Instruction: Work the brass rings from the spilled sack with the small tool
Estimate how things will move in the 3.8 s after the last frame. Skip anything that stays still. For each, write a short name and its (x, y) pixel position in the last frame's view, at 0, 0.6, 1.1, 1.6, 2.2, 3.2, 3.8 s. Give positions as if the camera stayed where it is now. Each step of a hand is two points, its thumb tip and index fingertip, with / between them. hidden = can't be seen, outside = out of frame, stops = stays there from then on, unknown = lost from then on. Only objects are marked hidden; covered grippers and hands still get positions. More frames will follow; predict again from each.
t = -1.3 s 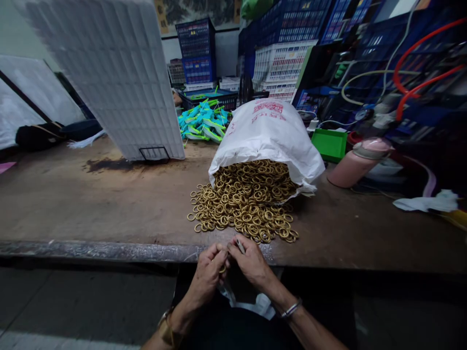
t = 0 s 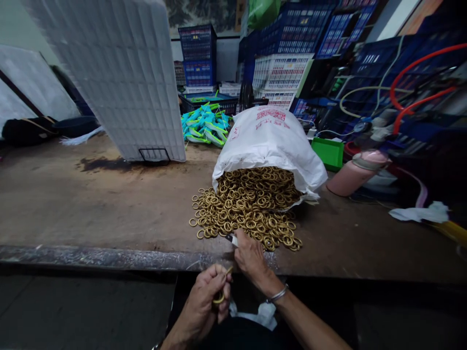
small white-handled cutting tool: (232, 239) (229, 232) (249, 243) (248, 248) (240, 254) (222, 215) (246, 221)
bunch of brass rings: (219, 295) (210, 284) (221, 268) hidden hidden (207, 268) (218, 241)
left hand: (225, 268)/(227, 277) (216, 260)/(220, 264) (227, 244)/(227, 246) (238, 255)/(239, 262) (234, 248)/(231, 256) (208, 246)/(214, 253) (231, 238)/(232, 232)
right hand: (241, 247)/(234, 239) (238, 238)/(230, 231) (235, 240)/(236, 249) (238, 245)/(243, 256) (241, 255)/(238, 259) (228, 218)/(224, 214) (237, 224)/(240, 228)

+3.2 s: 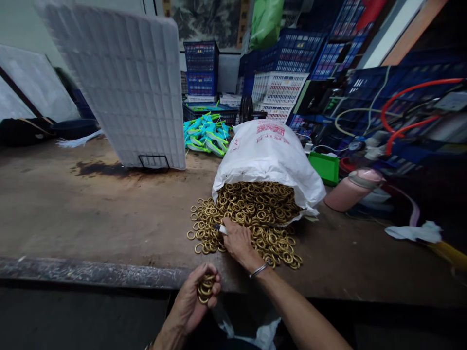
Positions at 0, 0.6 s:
small white-handled cutting tool: (221, 228) (246, 236)
bunch of brass rings: (205, 289) (218, 258)
left hand: (208, 264)/(213, 271) (231, 255)/(232, 248)
right hand: (227, 231)/(223, 227) (237, 239)/(240, 243)

